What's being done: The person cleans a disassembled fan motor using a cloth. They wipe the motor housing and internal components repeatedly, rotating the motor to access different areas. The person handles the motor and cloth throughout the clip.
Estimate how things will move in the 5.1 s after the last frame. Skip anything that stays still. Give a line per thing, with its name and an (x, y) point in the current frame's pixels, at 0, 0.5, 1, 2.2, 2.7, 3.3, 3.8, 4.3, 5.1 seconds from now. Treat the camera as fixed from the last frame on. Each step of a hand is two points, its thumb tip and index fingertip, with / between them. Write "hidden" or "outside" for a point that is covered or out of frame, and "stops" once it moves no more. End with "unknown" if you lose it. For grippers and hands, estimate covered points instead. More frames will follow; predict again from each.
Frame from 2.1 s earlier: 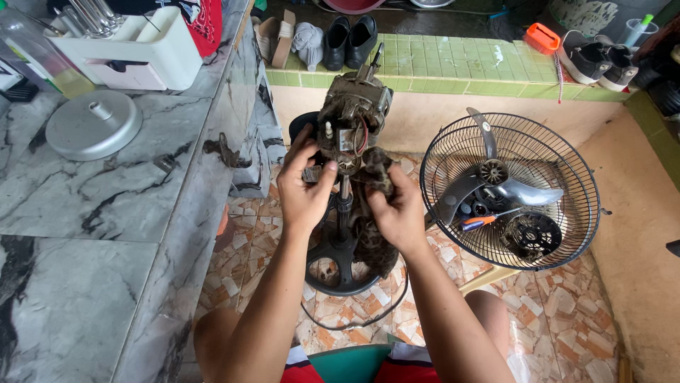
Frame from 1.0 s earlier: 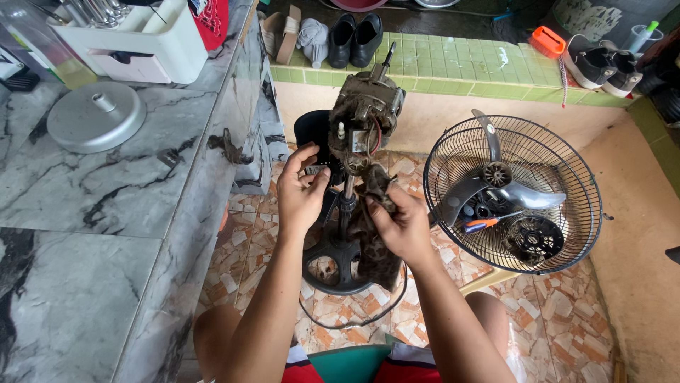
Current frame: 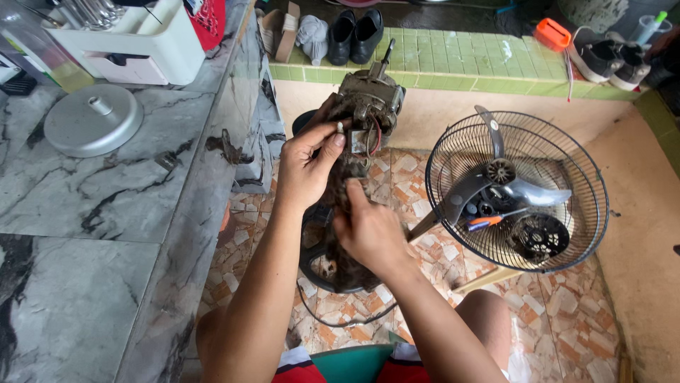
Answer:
leopard-print cloth: (344, 218) (349, 238) (344, 212) (364, 221) (354, 215) (361, 207) (379, 200) (368, 200) (385, 169)
left hand: (345, 137)/(345, 123) (349, 141)/(349, 127) (345, 137)/(350, 127) (341, 140)/(346, 127) (340, 138)/(344, 127) (336, 138)/(343, 129) (331, 139)/(340, 130) (333, 135)/(336, 111) (360, 144)/(341, 96)
right hand: (342, 216)/(351, 185) (333, 208)/(339, 182) (329, 213)/(348, 184) (372, 220)/(375, 195) (356, 173)/(367, 182) (366, 194)/(366, 183) (378, 200)/(383, 178) (363, 193)/(361, 182) (389, 165)/(393, 165)

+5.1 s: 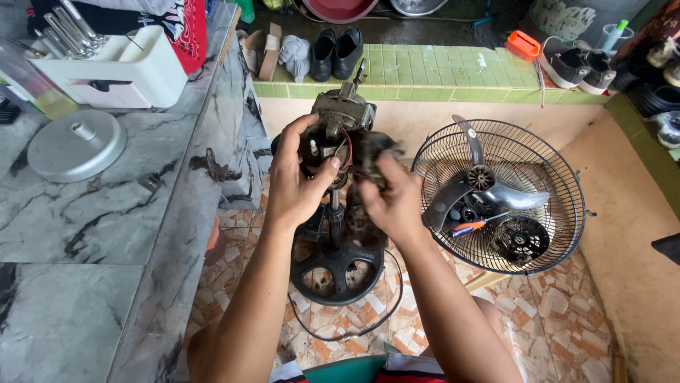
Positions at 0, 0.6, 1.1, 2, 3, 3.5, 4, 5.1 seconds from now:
leopard-print cloth: (364, 183) (367, 193) (356, 196) (373, 206) (364, 186) (357, 195) (356, 195) (366, 199)
right hand: (368, 180)/(372, 179) (371, 172)/(368, 171) (380, 161)/(387, 152) (361, 172)/(364, 159) (376, 170)/(376, 167) (388, 157)/(390, 152) (389, 157)/(388, 150) (375, 171)/(374, 177)

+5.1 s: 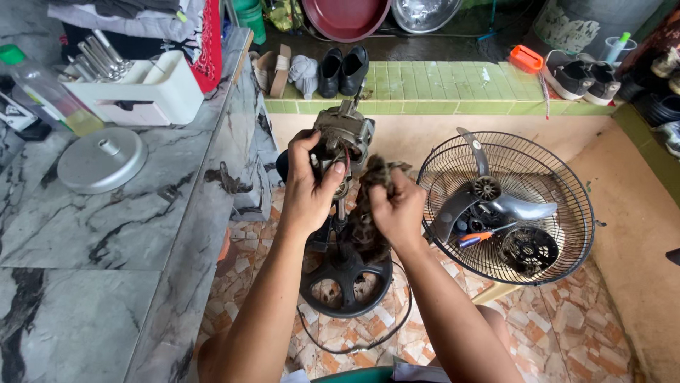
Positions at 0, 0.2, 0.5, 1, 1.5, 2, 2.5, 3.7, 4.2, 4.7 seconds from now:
leopard-print cloth: (369, 206) (353, 213) (360, 198) (358, 213) (343, 233) (347, 221) (357, 212) (366, 242) (368, 237) (368, 250)
left hand: (341, 164)/(317, 139) (340, 165)/(315, 138) (340, 164)/(314, 136) (336, 161)/(314, 136) (322, 160)/(325, 137) (333, 178)/(327, 156) (338, 185)/(331, 155) stops
right hand: (377, 179)/(376, 185) (358, 195)/(363, 189) (359, 205)/(365, 202) (355, 210)/(353, 198) (356, 217)/(358, 210) (360, 195)/(363, 184) (357, 186)/(366, 171) (359, 227)/(352, 205) (370, 210)/(374, 177) (366, 216)/(372, 183)

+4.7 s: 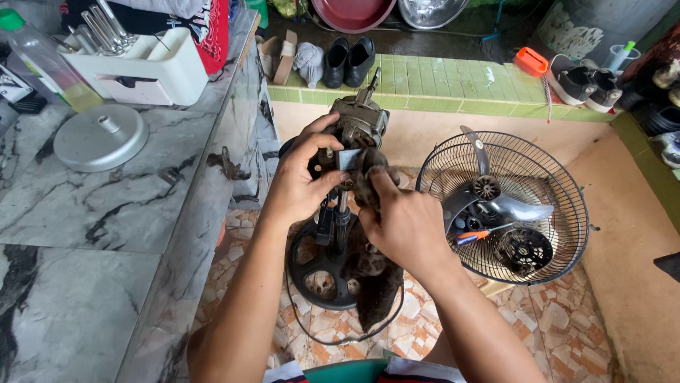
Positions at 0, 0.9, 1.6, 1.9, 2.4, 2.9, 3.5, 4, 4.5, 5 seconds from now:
leopard-print cloth: (373, 245) (370, 213) (377, 217) (353, 213) (380, 208) (352, 244) (359, 221) (364, 221) (356, 214) (357, 216)
left hand: (348, 178)/(337, 151) (344, 176)/(338, 149) (352, 172)/(340, 151) (350, 165)/(337, 148) (355, 157)/(334, 149) (349, 150)/(337, 148) (349, 162)/(340, 146) (351, 164)/(340, 147) (348, 164)/(339, 149) (343, 153)/(341, 149)
right hand: (373, 211)/(381, 179) (358, 208)/(358, 180) (385, 188)/(387, 171) (362, 205)/(364, 191) (376, 180)/(366, 164) (367, 212)/(360, 193) (363, 214)/(362, 199) (365, 213)/(364, 201) (358, 225)/(357, 204) (359, 208)/(355, 187)

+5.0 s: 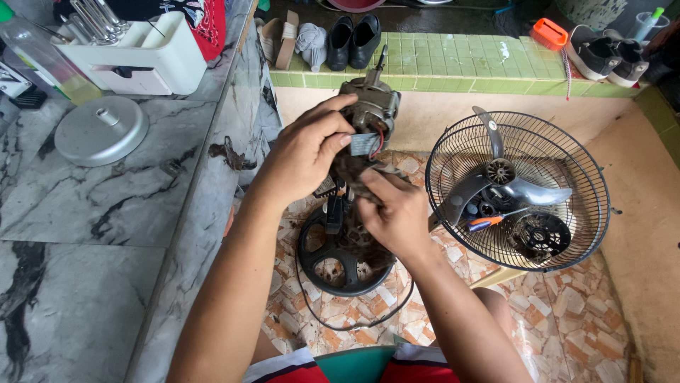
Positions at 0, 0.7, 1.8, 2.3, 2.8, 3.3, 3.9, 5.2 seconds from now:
leopard-print cloth: (363, 202) (360, 213) (359, 192) (354, 206) (351, 212) (354, 202) (345, 190) (346, 212)
left hand: (348, 135)/(346, 131) (353, 133)/(346, 128) (359, 135)/(349, 136) (353, 126)/(344, 129) (355, 129)/(345, 132) (337, 110)/(331, 101) (362, 124)/(374, 80) (361, 121)/(359, 79)
right hand: (365, 194)/(361, 172) (363, 221)/(357, 207) (367, 215)/(360, 204) (361, 220)/(357, 209) (352, 212)/(356, 192) (358, 217)/(354, 188) (345, 197)/(339, 164) (351, 203)/(346, 181)

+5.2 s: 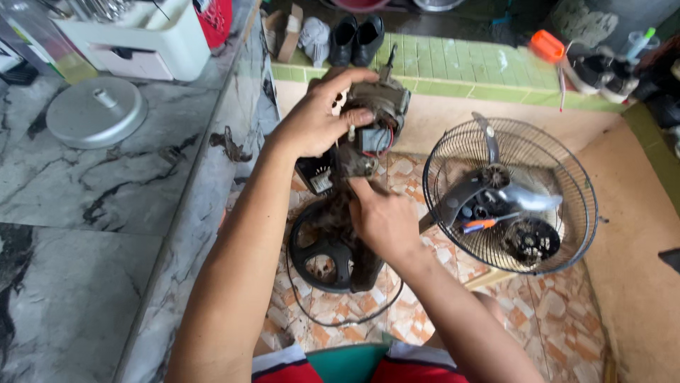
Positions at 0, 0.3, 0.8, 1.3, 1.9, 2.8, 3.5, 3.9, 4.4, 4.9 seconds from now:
exposed fan motor on pedestal stand: (375, 111) (375, 111) (377, 111) (375, 113) (372, 113) (368, 110) (360, 117) stops
leopard-print cloth: (351, 211) (355, 190) (363, 212) (357, 219) (357, 214) (373, 216) (361, 200) (364, 204) (370, 215) (370, 195)
left hand: (370, 121)/(371, 79) (375, 120)/(374, 77) (372, 117)/(372, 80) (369, 122)/(369, 82) (361, 117)/(365, 87) (342, 158)/(347, 143) (362, 168)/(349, 143) stops
right hand: (356, 202)/(352, 180) (355, 206)/(344, 175) (367, 216)/(372, 199) (366, 217)/(367, 193) (374, 203)/(368, 184) (394, 194)/(391, 183) (371, 178)/(377, 157) (380, 182)/(383, 162) (377, 188)/(372, 175) (380, 160)/(381, 151)

